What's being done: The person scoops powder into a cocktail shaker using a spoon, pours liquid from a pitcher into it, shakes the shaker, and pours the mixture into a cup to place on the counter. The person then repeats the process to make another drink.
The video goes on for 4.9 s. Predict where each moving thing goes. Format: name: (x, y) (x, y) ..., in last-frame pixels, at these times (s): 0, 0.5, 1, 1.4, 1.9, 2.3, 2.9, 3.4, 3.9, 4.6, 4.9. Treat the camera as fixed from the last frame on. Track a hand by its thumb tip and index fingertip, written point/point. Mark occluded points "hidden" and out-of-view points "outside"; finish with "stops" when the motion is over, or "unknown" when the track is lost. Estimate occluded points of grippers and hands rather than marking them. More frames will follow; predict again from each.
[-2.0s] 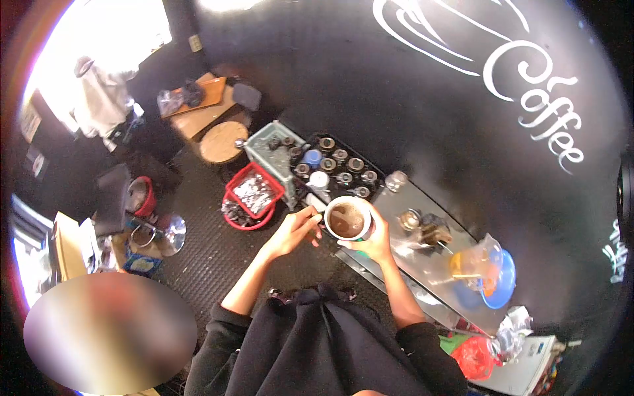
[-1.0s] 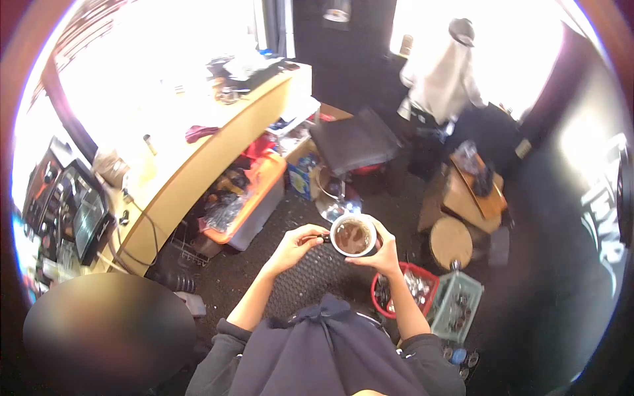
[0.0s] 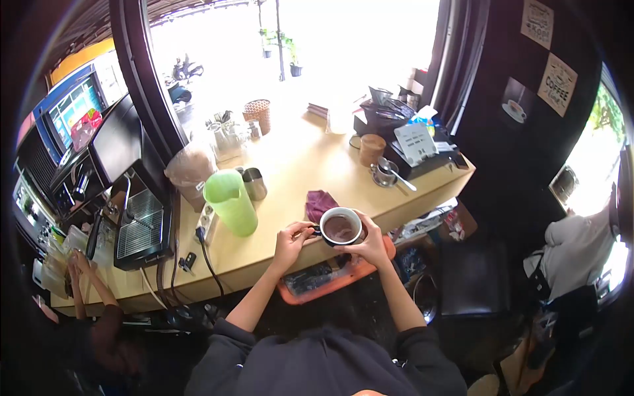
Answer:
black coffee cup with white interior: (340, 227) (324, 164) (318, 145) (313, 129) (311, 119) (309, 115) stops
left hand: (312, 231)/(314, 226) (304, 166)/(306, 165) (299, 153)/(297, 148) (301, 152)/(296, 144) (300, 153)/(297, 145) (301, 152)/(298, 145) (301, 151)/(299, 146) (302, 150)/(299, 146) (302, 167)/(301, 156) (357, 304)/(369, 300) (341, 359)/(350, 358)
right hand: (338, 247)/(352, 209) (323, 173)/(329, 152) (315, 153)/(320, 137) (309, 136)/(315, 124) (305, 124)/(318, 112) (305, 121)/(321, 102) (305, 119)/(320, 104) (300, 127)/(309, 106) (320, 170)/(326, 150) (367, 318)/(376, 315) (325, 395)/outside

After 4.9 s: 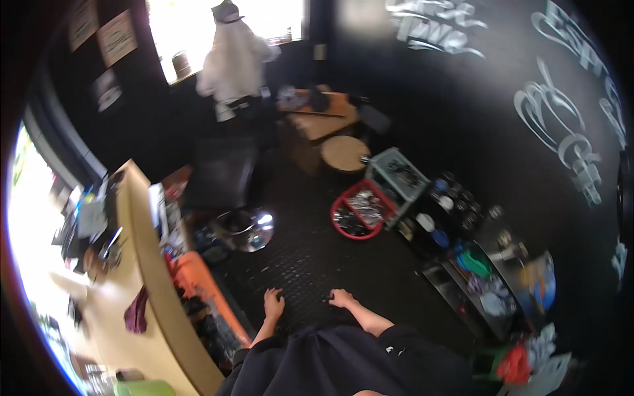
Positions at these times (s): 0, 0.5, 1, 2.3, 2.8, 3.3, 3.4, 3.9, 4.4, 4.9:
metal spoon: hidden hidden hidden hidden (523, 260) (538, 251) (539, 251) (538, 251) stops
left hand: (282, 298)/(280, 289) (352, 289)/(351, 287) (390, 256)/(385, 256) (521, 253)/(525, 233) (517, 254)/(520, 239) (526, 245)/(526, 239) (527, 241)/(527, 238) (525, 245)/(525, 244) (529, 242)/(530, 241) (529, 242)/(529, 242)
right hand: (329, 302)/(331, 296) (426, 335)/(426, 339) (420, 342)/(415, 340) (522, 263)/(524, 256) (524, 260)/(524, 260) (540, 256)/(541, 256) (540, 255)/(541, 255) (539, 252)/(540, 252) (539, 253)/(539, 251) (536, 249)/(535, 249)

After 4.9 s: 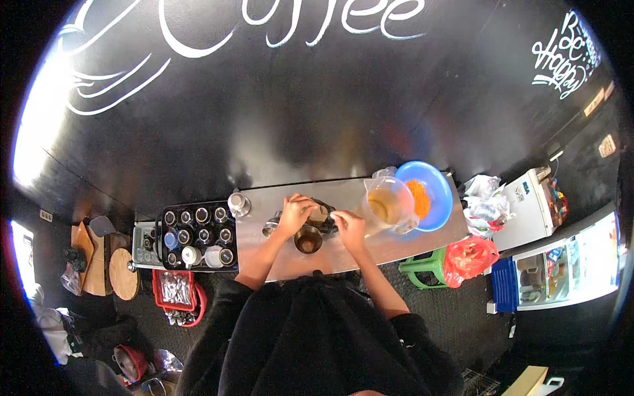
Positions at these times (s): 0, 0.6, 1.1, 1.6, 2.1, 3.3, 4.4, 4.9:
metal spoon: (330, 213) (319, 214) (326, 213) (343, 210) (327, 214) (329, 215) (340, 210) (342, 215)
left hand: (315, 209)/(316, 207) (303, 218)/(303, 209) (303, 215)/(304, 210) (302, 215)/(303, 211) (302, 215)/(304, 210) (304, 216)/(303, 211) (302, 213)/(302, 209) (299, 211)/(298, 207)
right hand: (336, 215)/(334, 213) (324, 216)/(323, 213) (332, 207)/(332, 206) (358, 207)/(354, 209) (335, 217)/(330, 211) (337, 210)/(335, 210) (356, 206)/(351, 207) (367, 208)/(361, 210)

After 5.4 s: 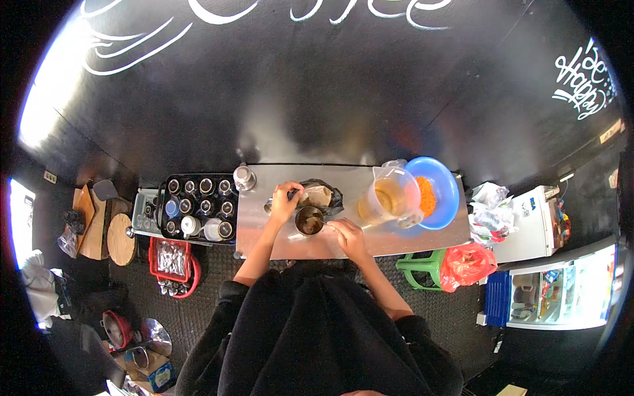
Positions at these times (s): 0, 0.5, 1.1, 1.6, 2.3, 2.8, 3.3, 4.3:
steel cocktail shaker body: (309, 221) (309, 221) (309, 221) (309, 221) (314, 221) (358, 229) (355, 223) (352, 220)
metal spoon: (325, 224) (325, 222) (356, 206) (338, 205) (341, 212) hidden hidden hidden
clear plastic pitcher: (390, 196) (390, 196) (390, 196) (390, 196) (390, 196) (392, 193) (399, 200) (404, 210)
left hand: (300, 192)/(300, 188) (303, 196)/(299, 190) (313, 201)/(311, 195) (310, 195)/(309, 192) (325, 231)/(321, 205) (369, 239)/(363, 213) (366, 235)/(345, 207) (362, 233)/(345, 208)
right hand: (337, 229)/(331, 222) (336, 224)/(330, 220) (379, 212)/(374, 212) (349, 203)/(345, 205) (406, 233)/(400, 226) (405, 214)/(405, 207) (416, 211)/(407, 205) (414, 221)/(420, 234)

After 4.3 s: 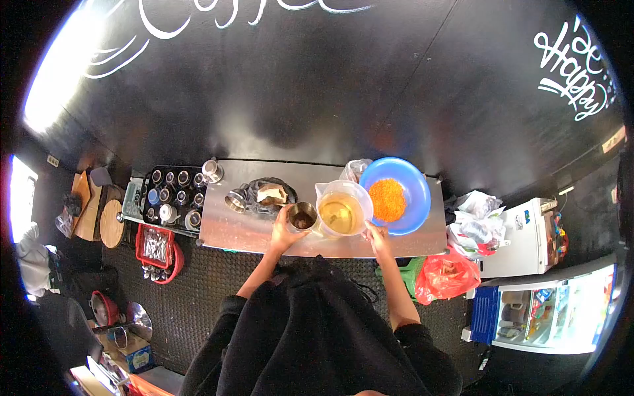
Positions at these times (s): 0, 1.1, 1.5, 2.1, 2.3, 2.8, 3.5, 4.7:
steel cocktail shaker body: (302, 217) (302, 216) (302, 215) (303, 215) (303, 215) (303, 215) (303, 215) (286, 215)
clear plastic pitcher: (343, 209) (345, 229) (345, 229) (344, 230) (344, 230) (345, 231) (346, 231) (334, 190)
left hand: (309, 231)/(293, 204) (309, 231)/(294, 205) (308, 231)/(294, 204) (308, 230)/(294, 204) (307, 230)/(294, 204) (307, 231)/(294, 204) (307, 231)/(294, 204) (300, 229)/(276, 205)
right hand: (366, 223)/(372, 238) (371, 231)/(371, 230) (367, 227)/(371, 236) (363, 227)/(375, 241) (363, 227)/(377, 241) (364, 227)/(380, 243) (366, 228)/(373, 238) (359, 205)/(370, 205)

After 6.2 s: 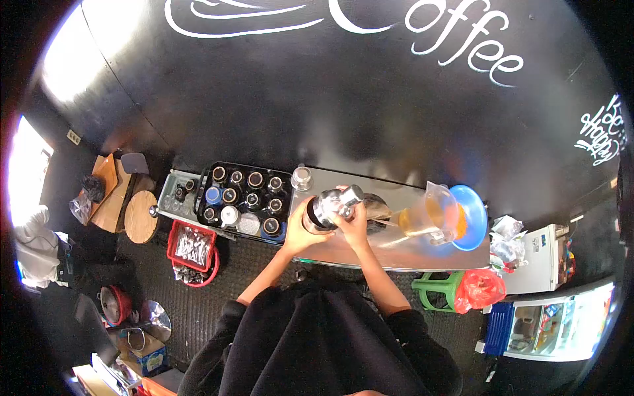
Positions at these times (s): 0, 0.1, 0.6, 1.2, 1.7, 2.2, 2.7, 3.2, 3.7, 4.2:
steel cocktail shaker body: (316, 219) (322, 220) (346, 226) (354, 251) (358, 245) (367, 229) (375, 205) (396, 182) (395, 189) (405, 208)
domed steel shaker lid: (335, 205) (340, 206) (364, 205) (376, 213) (378, 216) (388, 186) (401, 164) (424, 161) (424, 163) (430, 161)
left hand: (333, 234)/(319, 199) (339, 237)/(324, 199) (364, 241)/(353, 203) (369, 252)/(369, 226) (371, 253)/(369, 213) (350, 199)/(338, 186) (293, 192)/(297, 190) (317, 195)/(322, 195) (319, 193)/(325, 195) (328, 190)/(328, 198)
right hand: (329, 213)/(342, 190) (332, 216)/(345, 191) (355, 221)/(367, 194) (368, 238)/(376, 195) (362, 237)/(384, 201) (386, 197)/(397, 180) (401, 174)/(399, 169) (429, 162)/(417, 161) (424, 169)/(418, 161) (435, 167)/(429, 159)

